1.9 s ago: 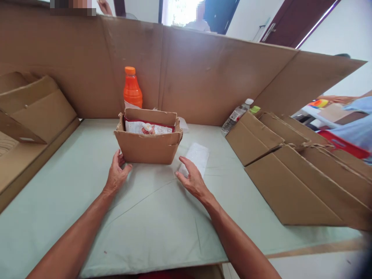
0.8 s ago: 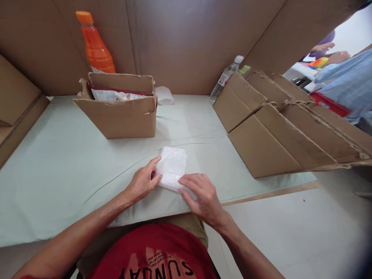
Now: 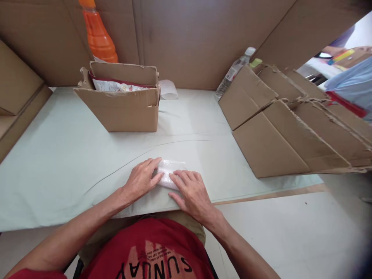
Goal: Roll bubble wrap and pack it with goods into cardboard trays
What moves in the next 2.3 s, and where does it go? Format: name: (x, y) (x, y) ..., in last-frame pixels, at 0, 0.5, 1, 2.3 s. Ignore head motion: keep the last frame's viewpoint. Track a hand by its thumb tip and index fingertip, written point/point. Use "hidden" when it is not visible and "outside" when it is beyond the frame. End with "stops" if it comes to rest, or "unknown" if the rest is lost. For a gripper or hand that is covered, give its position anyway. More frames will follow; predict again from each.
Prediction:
cardboard tray with white snack bags: (123, 101) (123, 101) (131, 101) (112, 140)
bubble wrap sheet: (170, 174) (163, 177) (171, 161) (107, 142)
left hand: (160, 173)/(162, 161) (162, 176)/(155, 151) (108, 107)/(102, 74) (59, 175)/outside
right hand: (173, 187)/(169, 177) (169, 182)/(171, 158) (173, 163)/(172, 161) (131, 117)/(128, 110)

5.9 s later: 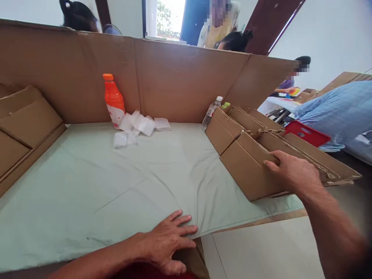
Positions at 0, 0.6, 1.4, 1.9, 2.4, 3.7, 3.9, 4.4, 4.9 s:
cardboard tray with red snack packs: (259, 167) (166, 171) (154, 142) (153, 141) (146, 141) stops
bubble wrap sheet: (123, 139) (123, 139) (123, 139) (105, 138) (85, 182) (138, 192) (137, 191) (140, 198) (139, 211)
left hand: (185, 275)/(199, 247) (130, 201)/(126, 178) (119, 161)/(119, 144) (99, 137)/(100, 136) (75, 179)/(82, 176) (131, 208)/(134, 191) (131, 212)/(132, 194) (128, 211)/(132, 198) (132, 209)/(127, 188)
right hand: (259, 160)/(265, 161) (205, 175)/(202, 167) (173, 153)/(169, 156) (172, 155)/(171, 160) (182, 154)/(181, 153) (153, 216)/(147, 207) (148, 214)/(141, 211) (148, 219)/(143, 213) (149, 209)/(147, 200)

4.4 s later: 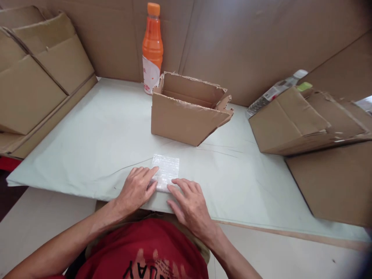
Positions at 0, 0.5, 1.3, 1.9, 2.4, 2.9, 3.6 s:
cardboard tray with red snack packs: (187, 112) (187, 112) (189, 116) (178, 143) (179, 140) (182, 138) (200, 139)
bubble wrap sheet: (166, 172) (165, 184) (271, 113) (174, 149) (173, 129) (185, 126) (193, 127)
left hand: (153, 181)/(158, 170) (158, 181)/(153, 159) (163, 120)/(172, 125) (147, 159)/(159, 162) (147, 161)/(159, 163) (130, 154)/(116, 122) (161, 174)/(158, 148)
right hand: (172, 194)/(167, 186) (175, 185)/(173, 176) (263, 131)/(267, 125) (189, 148)/(195, 157) (188, 137)/(187, 142) (254, 131)/(249, 123) (215, 156)/(218, 147)

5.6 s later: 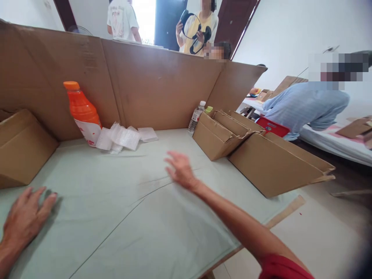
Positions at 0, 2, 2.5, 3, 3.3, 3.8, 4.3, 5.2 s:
cardboard tray with white carton: (216, 137) (114, 172) (116, 168) (114, 173) (113, 177) (121, 155) stops
long bubble wrap sheet: (127, 137) (127, 137) (121, 127) (173, 162) (173, 162) (173, 160) (171, 176) (171, 203)
left hand: (56, 195)/(53, 187) (103, 198)/(90, 188) (104, 198)/(94, 190) unknown

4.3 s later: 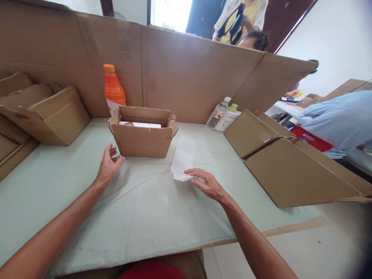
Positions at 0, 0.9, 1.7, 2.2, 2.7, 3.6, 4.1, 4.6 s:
long bubble wrap sheet: (184, 158) (179, 178) (164, 194) (161, 195) (162, 192) (161, 207) (156, 211) (178, 198)
left hand: (124, 157)/(112, 143) (164, 185)/(165, 169) (149, 222)/(159, 218) (148, 220)/(156, 218) (151, 208)/(154, 197) (150, 214)/(155, 200) (149, 211)/(144, 186) (130, 155)/(130, 135)
right hand: (190, 178)/(185, 177) (176, 209)/(171, 199) (180, 207)/(177, 202) (175, 212)/(174, 200) (171, 219)/(168, 211) (170, 223)/(165, 212) (166, 216)/(165, 204) (182, 204)/(179, 200)

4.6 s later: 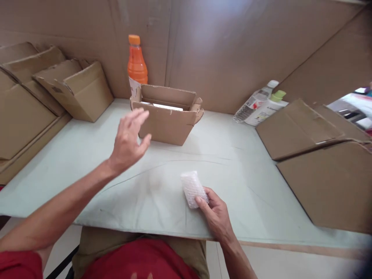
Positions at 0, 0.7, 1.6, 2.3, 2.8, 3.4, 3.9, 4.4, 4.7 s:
cardboard tray with white carton: (166, 118) (151, 142) (154, 131) (156, 134) (181, 138) (34, 128) (87, 122) stops
long bubble wrap sheet: (194, 189) (205, 144) (190, 132) (186, 134) (207, 138) (78, 107) hidden hidden hidden
left hand: (149, 137)/(152, 115) (123, 155)/(130, 151) (125, 137)/(130, 134) (116, 150)/(108, 128) (150, 169)/(146, 146) (61, 174)/(32, 160) (59, 160)/(32, 150) (122, 182)/(126, 172) (166, 207)/(179, 199)
right hand: (196, 196)/(193, 191) (212, 150)/(208, 140) (194, 127)/(197, 131) (218, 133)/(215, 132) (200, 151)/(203, 151) (97, 127)/(95, 115) (91, 140)/(86, 133) (158, 170)/(155, 165) (319, 166)/(318, 154)

